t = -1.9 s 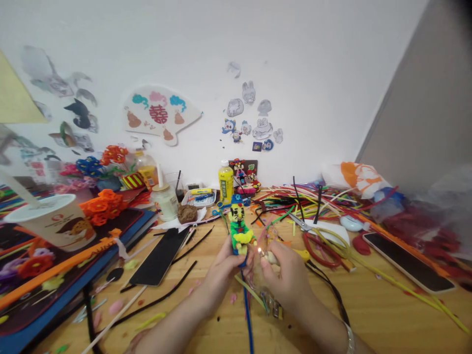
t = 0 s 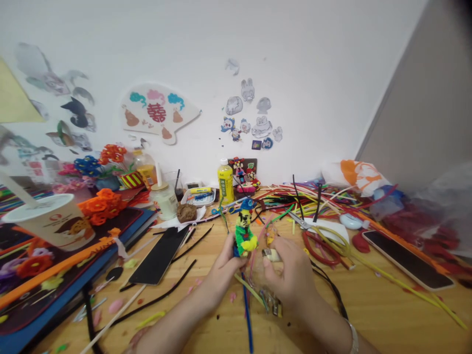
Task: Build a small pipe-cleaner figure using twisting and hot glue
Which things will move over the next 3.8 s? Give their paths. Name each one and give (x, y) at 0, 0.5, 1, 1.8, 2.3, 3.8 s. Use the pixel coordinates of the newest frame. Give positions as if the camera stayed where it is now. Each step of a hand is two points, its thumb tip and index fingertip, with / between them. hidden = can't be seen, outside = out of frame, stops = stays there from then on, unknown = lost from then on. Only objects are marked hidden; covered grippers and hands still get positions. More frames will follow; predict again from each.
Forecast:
small cream lighter: (272, 255) (271, 251) (271, 250) (270, 255) (266, 259) (264, 260)
left hand: (246, 258)/(247, 230) (241, 260)/(248, 237) (242, 264)/(249, 242) (241, 259)/(246, 230) (241, 257)/(245, 229) (242, 257)/(249, 235)

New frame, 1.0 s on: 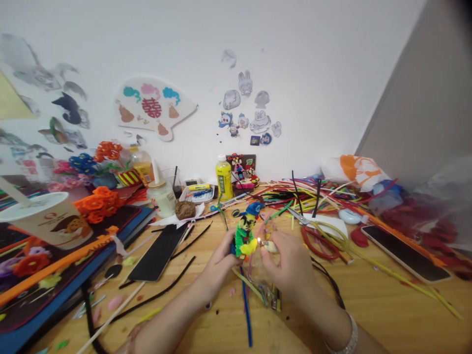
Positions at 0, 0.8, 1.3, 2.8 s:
small cream lighter: (270, 246) (268, 251) (264, 255) (262, 256)
left hand: (241, 260)/(248, 238) (239, 255)/(244, 226) (240, 253)/(243, 225) (241, 253)/(247, 231)
right hand: (265, 247)/(266, 251) (261, 253)/(267, 258) (258, 257)/(264, 262) (256, 258)/(260, 260)

